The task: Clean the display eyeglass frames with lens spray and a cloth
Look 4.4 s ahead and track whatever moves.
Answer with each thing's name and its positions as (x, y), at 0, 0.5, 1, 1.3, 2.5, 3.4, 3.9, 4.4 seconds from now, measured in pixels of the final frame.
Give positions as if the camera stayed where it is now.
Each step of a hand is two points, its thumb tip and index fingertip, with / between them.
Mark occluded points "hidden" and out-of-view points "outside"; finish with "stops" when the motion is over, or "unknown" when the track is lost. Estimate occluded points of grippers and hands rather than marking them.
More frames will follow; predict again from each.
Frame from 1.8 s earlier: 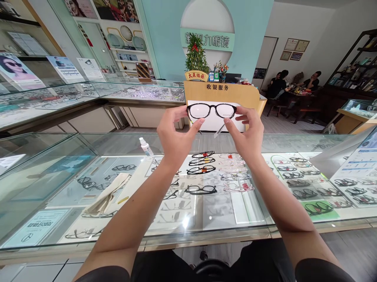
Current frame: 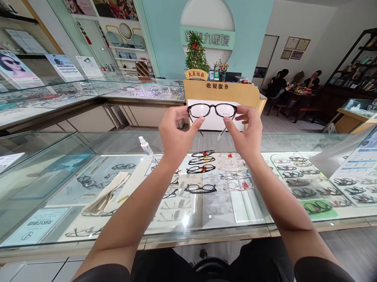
black eyeglasses with yellow-green tag: (213, 110) (213, 109) (208, 108) (206, 107) (206, 113) (204, 113) (205, 115) (215, 125)
left hand: (203, 119)/(190, 110) (205, 121)/(187, 107) (202, 122)/(183, 104) (203, 123)/(180, 104) (204, 127)/(177, 106) (199, 128)/(180, 105) (200, 127)/(185, 106) (215, 143)/(201, 112)
right hand: (225, 119)/(234, 110) (226, 119)/(234, 105) (223, 121)/(233, 101) (220, 122)/(231, 101) (234, 113)/(231, 105) (231, 115)/(230, 111) (231, 116)/(227, 111) (218, 130)/(217, 130)

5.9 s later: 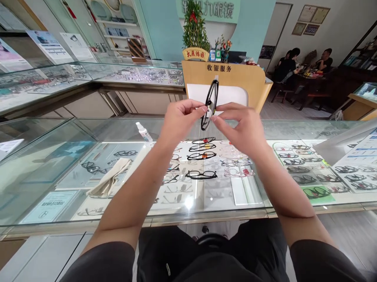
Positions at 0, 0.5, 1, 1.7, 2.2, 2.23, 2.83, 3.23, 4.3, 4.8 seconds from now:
black eyeglasses with yellow-green tag: (210, 105) (203, 160) (202, 164) stops
black eyeglasses with red-orange tag: (201, 156) (201, 156) (201, 156) (206, 153) (211, 110) (211, 107) (214, 102) (212, 100) (202, 89) (209, 95)
left hand: (209, 109)/(206, 112) (203, 161)/(203, 161) (202, 166)/(203, 165) (204, 158)/(202, 156) (211, 116)/(204, 118) (210, 113)/(203, 115) (215, 113)/(208, 114) (212, 106)/(205, 107) (205, 98)/(191, 98) (209, 102)/(195, 100)
right hand: (215, 118)/(215, 126) (229, 112)/(250, 126) (221, 115)/(249, 127) (218, 121)/(239, 139) (219, 115)/(232, 126) (218, 115)/(228, 125) (217, 114)/(220, 118) (220, 113)/(224, 118) unknown

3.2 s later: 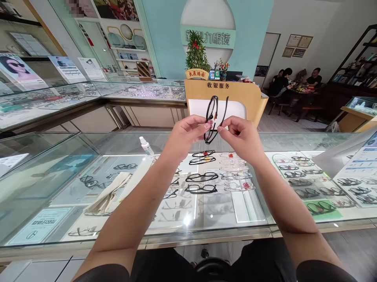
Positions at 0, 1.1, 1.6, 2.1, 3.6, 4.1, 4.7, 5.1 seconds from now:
black eyeglasses with red-orange tag: (212, 121) (202, 109) (206, 113) (207, 112) (209, 115) (209, 120) (235, 126) (230, 139)
left hand: (212, 124)/(206, 124) (205, 117)/(193, 116) (209, 120)/(197, 118) (211, 120)/(198, 119) (209, 122)/(204, 122) (213, 128)/(204, 126) (146, 128)/(134, 123) (154, 146)/(145, 141)

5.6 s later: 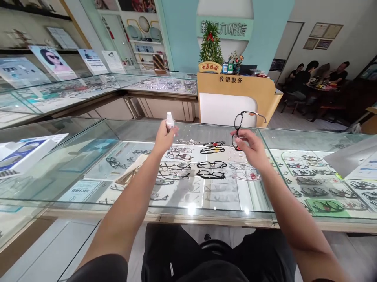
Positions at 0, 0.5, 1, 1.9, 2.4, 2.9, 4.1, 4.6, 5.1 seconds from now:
black eyeglasses with red-orange tag: (239, 131) (226, 139) (219, 144) (227, 140) (229, 138) (231, 139) (229, 142) (229, 141) (227, 144)
small lens spray bottle: (177, 137) (202, 141) (205, 146) (210, 147) (210, 147) hidden (152, 139) stops
beige cleaning cloth: (131, 171) (131, 171) (131, 171) (131, 171) (131, 171) (131, 171) (133, 169) (139, 162) (122, 162)
right hand: (235, 139)/(233, 136) (225, 147)/(221, 145) (220, 151)/(216, 152) (228, 144)/(222, 143) (231, 142)/(225, 141) (232, 143)/(227, 140) (230, 146)/(225, 144) (230, 146)/(225, 144) (229, 148)/(224, 147)

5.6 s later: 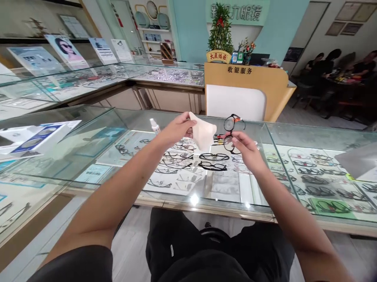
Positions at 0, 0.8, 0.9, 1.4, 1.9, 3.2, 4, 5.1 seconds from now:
black eyeglasses with red-orange tag: (230, 134) (228, 134) (226, 135) (224, 137) (220, 140) (219, 139) (219, 143) (221, 140)
beige cleaning cloth: (203, 133) (215, 124) (215, 124) (218, 127) (218, 130) (217, 133) stops
left hand: (198, 123)/(195, 122) (216, 137)/(207, 136) (217, 137)/(207, 136) (214, 130)/(219, 127) (221, 132)/(212, 129) (221, 131)/(219, 136) (216, 129)/(216, 139) (219, 130)/(219, 134)
right hand: (231, 137)/(226, 137) (227, 139)/(223, 139) (226, 139)/(223, 140) (225, 142)/(220, 142) (220, 146)/(215, 147) (217, 146)/(215, 150) (220, 144)/(215, 152) (223, 141)/(218, 147)

